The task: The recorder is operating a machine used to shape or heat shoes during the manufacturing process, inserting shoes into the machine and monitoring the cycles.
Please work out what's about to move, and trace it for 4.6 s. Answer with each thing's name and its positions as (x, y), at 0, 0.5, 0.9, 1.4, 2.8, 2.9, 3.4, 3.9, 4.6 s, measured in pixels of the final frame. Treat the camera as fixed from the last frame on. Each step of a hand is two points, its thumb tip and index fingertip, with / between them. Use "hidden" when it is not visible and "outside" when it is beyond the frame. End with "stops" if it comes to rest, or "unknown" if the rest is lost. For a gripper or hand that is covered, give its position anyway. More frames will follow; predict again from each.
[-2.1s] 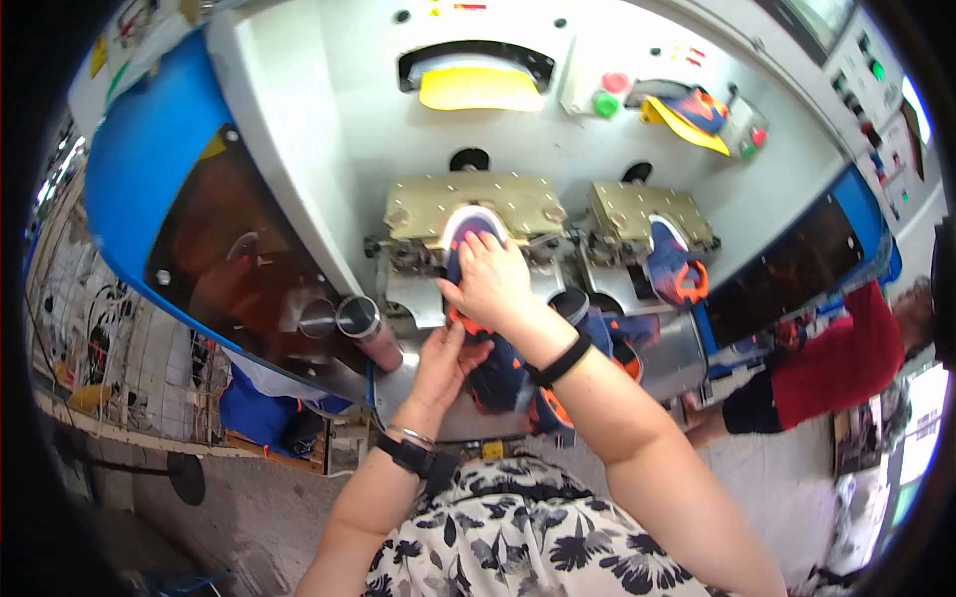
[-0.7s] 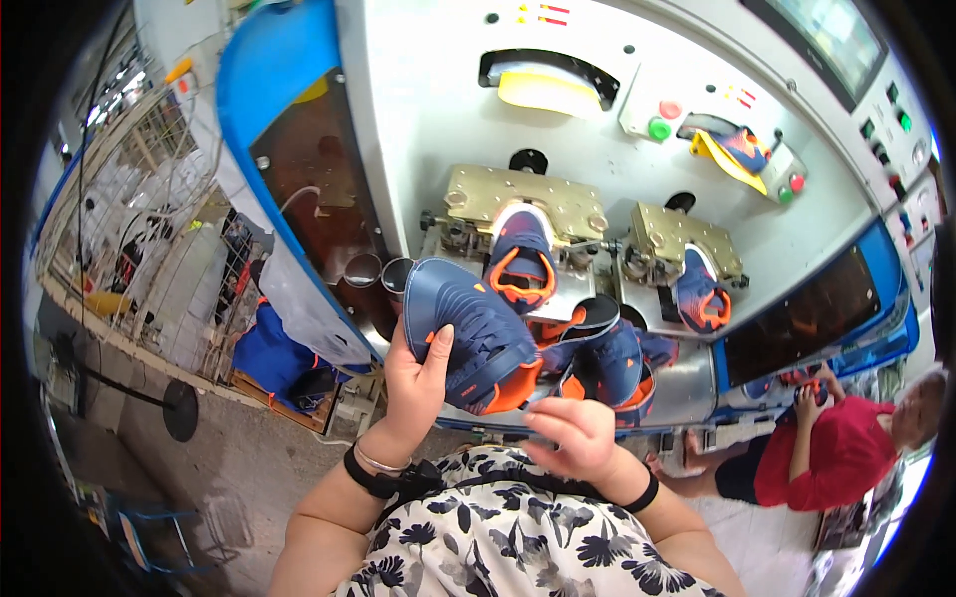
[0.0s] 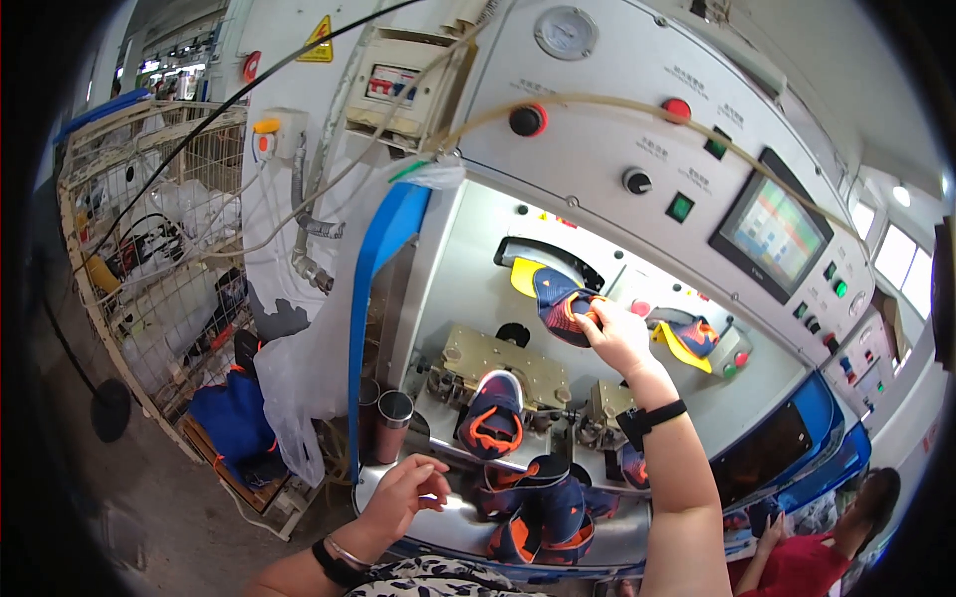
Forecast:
navy and orange shoe upper: (569, 307) (552, 267) stops
left hand: (424, 467)/(440, 471) (394, 463)/(405, 472) (405, 458)/(415, 466) (446, 476)/(454, 486) (509, 530)/(498, 538) (511, 530)/(498, 533) (487, 519)/(480, 520) (483, 528)/(465, 526) (609, 558)/(615, 549)
right hand: (576, 318)/(594, 314) (557, 268)/(577, 266) (582, 354)/(594, 346) (579, 378)/(583, 375) (563, 543)/(590, 543) (562, 545)/(592, 541) (564, 549)/(583, 545) (588, 580)/(594, 573) (633, 593)/(639, 589)

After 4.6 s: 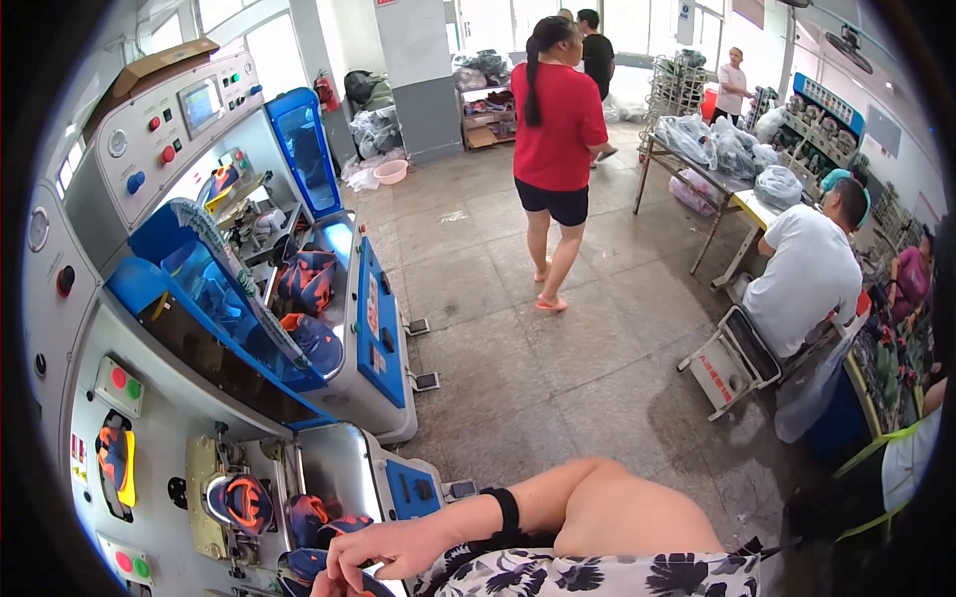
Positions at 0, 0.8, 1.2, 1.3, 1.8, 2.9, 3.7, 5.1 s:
navy and orange shoe upper: (242, 503) (242, 503) (242, 503) (242, 503) (242, 503) (242, 503) (205, 470) outside
left hand: (354, 576)/(342, 564) (374, 560)/(366, 551) outside outside outside outside outside outside
right hand: (384, 576)/(375, 587) (376, 510)/(368, 514) (341, 526)/(340, 533) (336, 550)/(336, 555) outside (290, 517)/(276, 506) (210, 476)/(221, 467) outside

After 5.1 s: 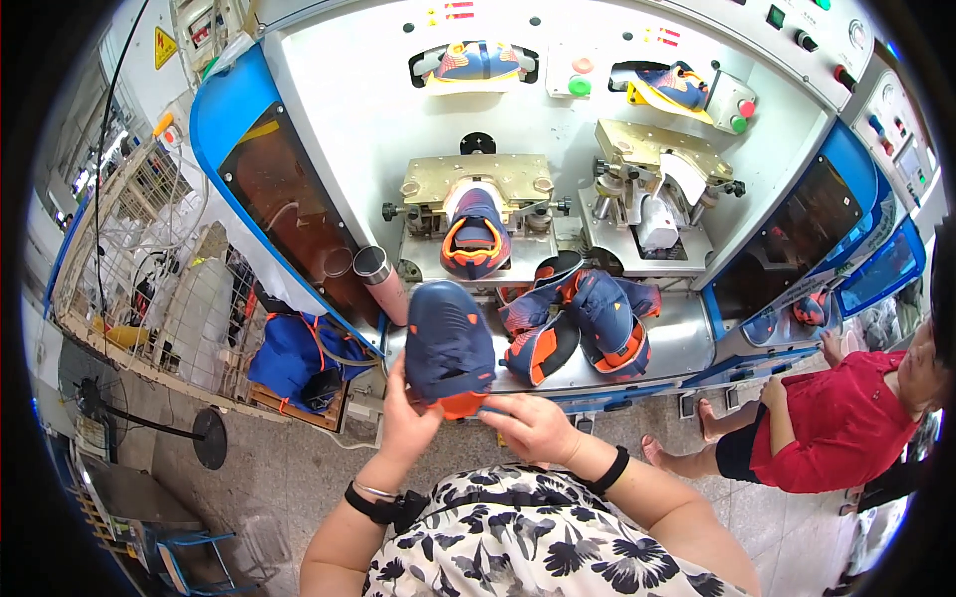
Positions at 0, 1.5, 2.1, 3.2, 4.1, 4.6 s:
navy and orange shoe upper: (475, 234) (475, 234) (475, 234) (475, 234) (469, 240) (485, 281)
navy and orange shoe upper: (448, 349) (610, 329) (626, 338) (618, 345) (676, 338) (679, 334)
left hand: (443, 401)/(409, 349) (574, 377)/(582, 347) (587, 387)/(588, 354) (580, 376)/(587, 376) (448, 268)/(466, 289) (476, 327)/(465, 305)
right hand: (504, 431)/(485, 415) (597, 422)/(606, 400) (609, 418)/(620, 403) (605, 412)/(614, 400) (693, 363)/(687, 355) (687, 357)/(696, 344)

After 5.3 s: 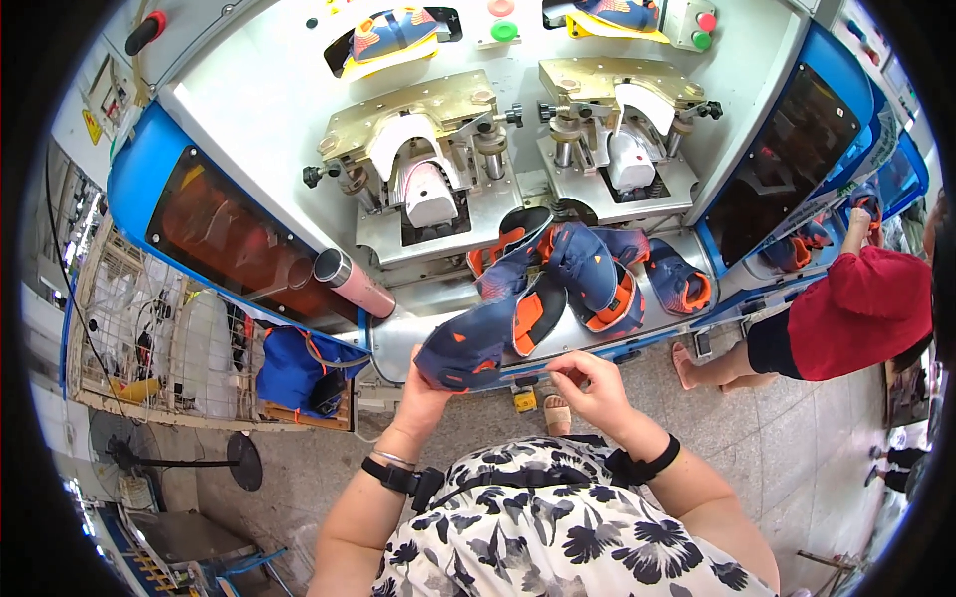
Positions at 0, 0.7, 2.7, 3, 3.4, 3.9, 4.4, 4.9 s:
navy and orange shoe upper: (466, 346) (430, 327) (423, 316) stops
navy and orange shoe upper: (391, 33) (391, 33) (448, 203) (414, 204) stops
left hand: (472, 385)/(446, 350) (404, 351)/(428, 362) (449, 253)/(473, 240) (415, 251)/(439, 239) (416, 245)/(441, 239) (409, 240)/(438, 235) stops
right hand: (553, 377)/(551, 370) (560, 321)/(556, 317) (477, 268)/(470, 243) (421, 250)/(416, 201) (409, 233)/(413, 195) (409, 228)/(416, 196) stops

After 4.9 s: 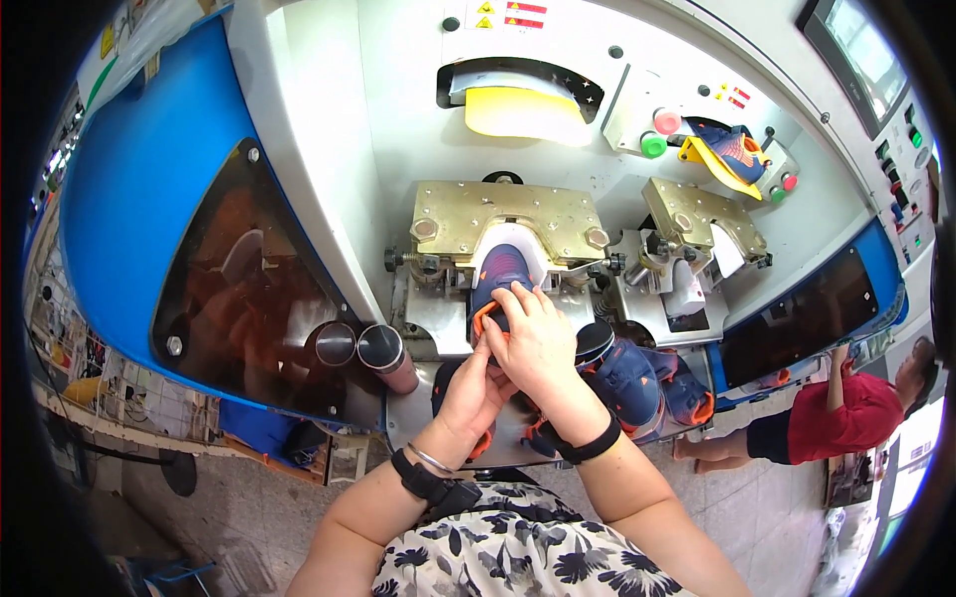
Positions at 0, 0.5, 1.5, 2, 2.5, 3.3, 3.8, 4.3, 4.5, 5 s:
navy and orange shoe upper: (730, 152) (730, 152) (734, 151) (745, 350) (713, 418) (722, 396) (697, 301) (686, 294) stops
left hand: (480, 332)/(505, 333) (478, 348)/(503, 352) (520, 384)/(541, 401) (587, 431)/(593, 446) (688, 464)/(693, 461) (705, 436)/(707, 433) (685, 330)/(692, 335) stops
right hand: (491, 322)/(503, 292) (486, 345)/(503, 300) (740, 155)/(746, 148) (723, 403)/(737, 401) (703, 481)/(717, 468) (727, 454)/(735, 437) (713, 329)/(719, 299) (694, 323)/(697, 309) stops

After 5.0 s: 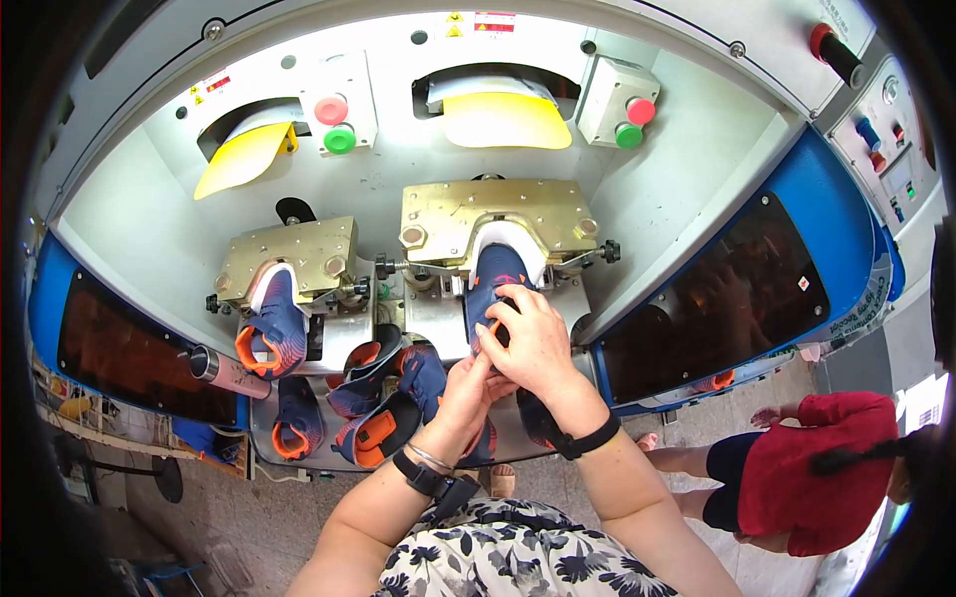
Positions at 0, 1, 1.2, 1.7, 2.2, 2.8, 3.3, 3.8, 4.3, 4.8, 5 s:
navy and orange shoe upper: (541, 419) (541, 419) (541, 419) (541, 419) (541, 419) (541, 419) (541, 419) (541, 419) (541, 419) (553, 397) (550, 396)
navy and orange shoe upper: (499, 294) (499, 307) (499, 308) (500, 311) (507, 305) (498, 314) stops
left hand: (485, 342)/(508, 349) (489, 349)/(507, 354) (489, 346)/(506, 353) (482, 400)/(488, 409) (345, 462)/(342, 464) (404, 475)/(400, 469) (467, 473)/(464, 459) (482, 450)/(472, 437) (314, 437)/(295, 433) (319, 457)/(301, 461) (315, 457)/(294, 456)
right hand: (484, 330)/(496, 317) (492, 319)/(494, 290) (492, 318)/(494, 288) (505, 318)/(499, 289) (513, 310)/(504, 277) (509, 323)/(496, 291) (583, 460)/(584, 441) (561, 445)/(567, 432) (598, 448)/(602, 436) (575, 414)/(580, 408) (578, 416)/(582, 410)

